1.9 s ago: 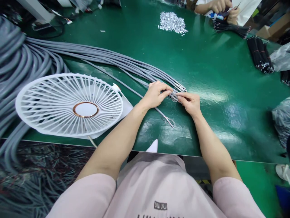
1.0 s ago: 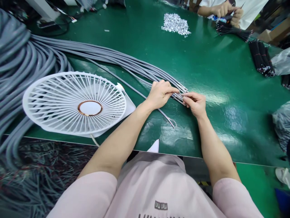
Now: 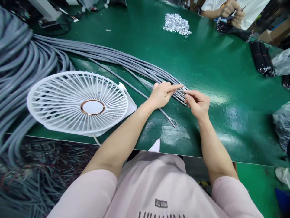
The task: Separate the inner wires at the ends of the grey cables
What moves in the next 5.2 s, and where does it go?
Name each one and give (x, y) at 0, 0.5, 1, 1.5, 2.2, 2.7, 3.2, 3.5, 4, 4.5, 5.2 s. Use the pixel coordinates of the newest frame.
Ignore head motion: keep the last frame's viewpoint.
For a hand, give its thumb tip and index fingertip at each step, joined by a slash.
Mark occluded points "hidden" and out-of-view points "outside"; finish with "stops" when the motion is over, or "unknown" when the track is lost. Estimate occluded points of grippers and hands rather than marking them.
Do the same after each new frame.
left hand: (175, 89)/(182, 86) (174, 93)/(183, 81) (174, 94)/(183, 83) (174, 94)/(184, 85) (174, 93)/(183, 83) (180, 93)/(184, 88) (181, 91)/(185, 88) (180, 92)/(185, 90) (181, 92)/(185, 91) (181, 92)/(185, 92) (181, 97)/(185, 85)

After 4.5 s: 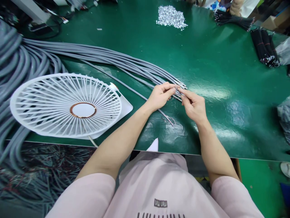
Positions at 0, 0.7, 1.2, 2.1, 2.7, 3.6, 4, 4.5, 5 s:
grey cable with stripped end: (169, 90) (169, 90) (169, 91) (166, 85) (167, 86) (167, 90) (161, 79) (161, 77) (163, 79)
thin dark metal pick: (181, 93) (183, 93) (190, 91) (189, 93) (189, 97) (188, 89) (193, 82) (171, 86) (169, 86)
left hand: (177, 89)/(181, 88) (177, 94)/(181, 82) (177, 100)/(180, 79) (168, 87)/(169, 88) (171, 86)/(175, 84) (170, 93)/(173, 91) (167, 79)/(169, 77) (164, 71)/(162, 80) (166, 74)/(165, 82)
right hand: (182, 97)/(176, 90) (184, 96)/(178, 91) (186, 94)/(183, 86) (183, 91)/(180, 91) (178, 97)/(177, 99) (180, 88)/(179, 92) (184, 80)/(185, 89) (172, 88)/(166, 87) (169, 87)/(163, 86)

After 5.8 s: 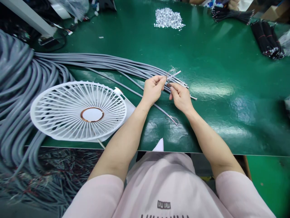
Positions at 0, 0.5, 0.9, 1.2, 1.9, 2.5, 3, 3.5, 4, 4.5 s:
grey cable with stripped end: (165, 80) (165, 81) (166, 83) (169, 84) (168, 81) (171, 84) (171, 90) (172, 87) (168, 84) (170, 84)
thin dark metal pick: (170, 85) (171, 85) (173, 85) (176, 84) (191, 78) (186, 82) (180, 103) (180, 97) (181, 94) (200, 88)
left hand: (167, 77)/(167, 82) (168, 78)/(168, 82) (170, 81)/(170, 81) (172, 86)/(172, 83) (172, 81)/(168, 81) (170, 83)/(168, 86) (169, 92)/(169, 94) (167, 88)/(167, 89) (164, 80)/(161, 82) (165, 82)/(163, 83)
right hand: (170, 87)/(165, 88) (171, 85)/(166, 85) (171, 84)/(169, 89) (174, 81)/(173, 89) (190, 75)/(185, 79) (176, 80)/(175, 85) (171, 85)/(173, 92) (176, 83)/(178, 87) (174, 81)/(174, 88) (184, 87)/(184, 74)

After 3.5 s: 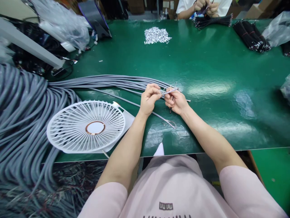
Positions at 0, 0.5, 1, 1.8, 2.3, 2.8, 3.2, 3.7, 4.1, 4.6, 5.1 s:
grey cable with stripped end: (163, 93) (160, 91) (160, 91) (161, 93) (161, 93) (161, 90) (162, 92) (163, 92) (161, 91) (160, 89) (156, 88)
thin dark metal pick: (172, 102) (173, 98) (186, 91) (179, 90) (180, 89) (180, 89) (176, 92) (179, 89) (180, 89) (178, 90) (182, 89)
left hand: (159, 95)/(160, 96) (154, 89)/(152, 91) (156, 90)/(154, 92) (155, 91)/(154, 93) (155, 92)/(154, 91) (167, 109)/(170, 109) (165, 89)/(166, 100) (171, 113)/(168, 117) (163, 95)/(161, 90) (161, 91)/(162, 90) (157, 87)/(159, 92)
right hand: (167, 89)/(169, 93) (165, 88)/(166, 94) (172, 92)/(170, 81) (172, 91)/(169, 91) (163, 94)/(162, 98) (169, 88)/(169, 93) (168, 91)/(165, 94) (170, 88)/(170, 93) (169, 87)/(170, 93) (168, 90)/(169, 95) (175, 89)/(175, 85)

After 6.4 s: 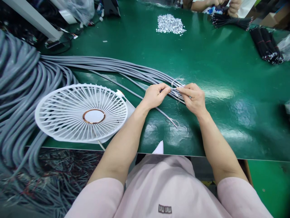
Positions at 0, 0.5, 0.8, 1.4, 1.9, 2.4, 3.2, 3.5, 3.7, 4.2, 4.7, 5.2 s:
grey cable with stripped end: (169, 89) (170, 89) (170, 88) (170, 88) (170, 90) (171, 89) (167, 86) (170, 88) (171, 90) (167, 91) (166, 97) (144, 100)
thin dark metal pick: (188, 96) hidden hidden hidden (183, 88) (188, 88) (185, 85) hidden hidden hidden hidden (179, 134)
left hand: (170, 88)/(169, 94) (170, 88)/(170, 93) (170, 88)/(170, 89) (171, 89)/(171, 87) (171, 91)/(173, 89) (170, 89)/(172, 87) (170, 84)/(170, 81) (175, 90)/(175, 88) (174, 86)/(174, 89) (166, 82)/(171, 84) (163, 90)/(170, 102) (152, 142)/(158, 135)
right hand: (181, 91)/(175, 90) (179, 92)/(174, 90) (177, 93)/(174, 91) (175, 92)/(176, 89) (173, 90)/(175, 91) (177, 88)/(179, 90) (182, 84)/(180, 85) (171, 91)/(173, 98) (172, 93)/(175, 101) (175, 97)/(177, 104) (177, 104)/(181, 111) (177, 137)/(172, 128)

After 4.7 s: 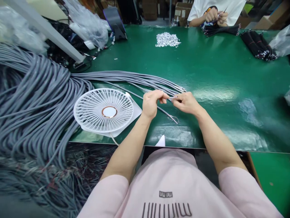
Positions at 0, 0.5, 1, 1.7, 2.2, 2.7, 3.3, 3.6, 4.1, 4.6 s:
grey cable with stripped end: (166, 98) (147, 102) stops
grey cable with stripped end: hidden (167, 95) (169, 94) (173, 93) (173, 91) (173, 91) (173, 92) (171, 90) stops
thin dark metal pick: hidden (178, 128) (191, 113) (190, 88) (190, 90) (187, 90) (177, 98) (185, 92) stops
left hand: (160, 89)/(167, 98) (155, 135)/(160, 129) (169, 98)/(172, 95) (174, 93)/(173, 94) (173, 91)/(174, 91) (173, 91)/(174, 92) (174, 91)/(171, 96) (172, 89)/(170, 95) (174, 91)/(170, 97) (172, 89)/(169, 96)
right hand: (174, 101)/(178, 107) (177, 130)/(173, 124) (194, 117)/(191, 115) (189, 86)/(184, 85) (193, 92)/(189, 92) (189, 91)/(186, 92) (179, 98)/(177, 102) (186, 92)/(185, 96) (182, 93)/(181, 97) (185, 93)/(184, 96)

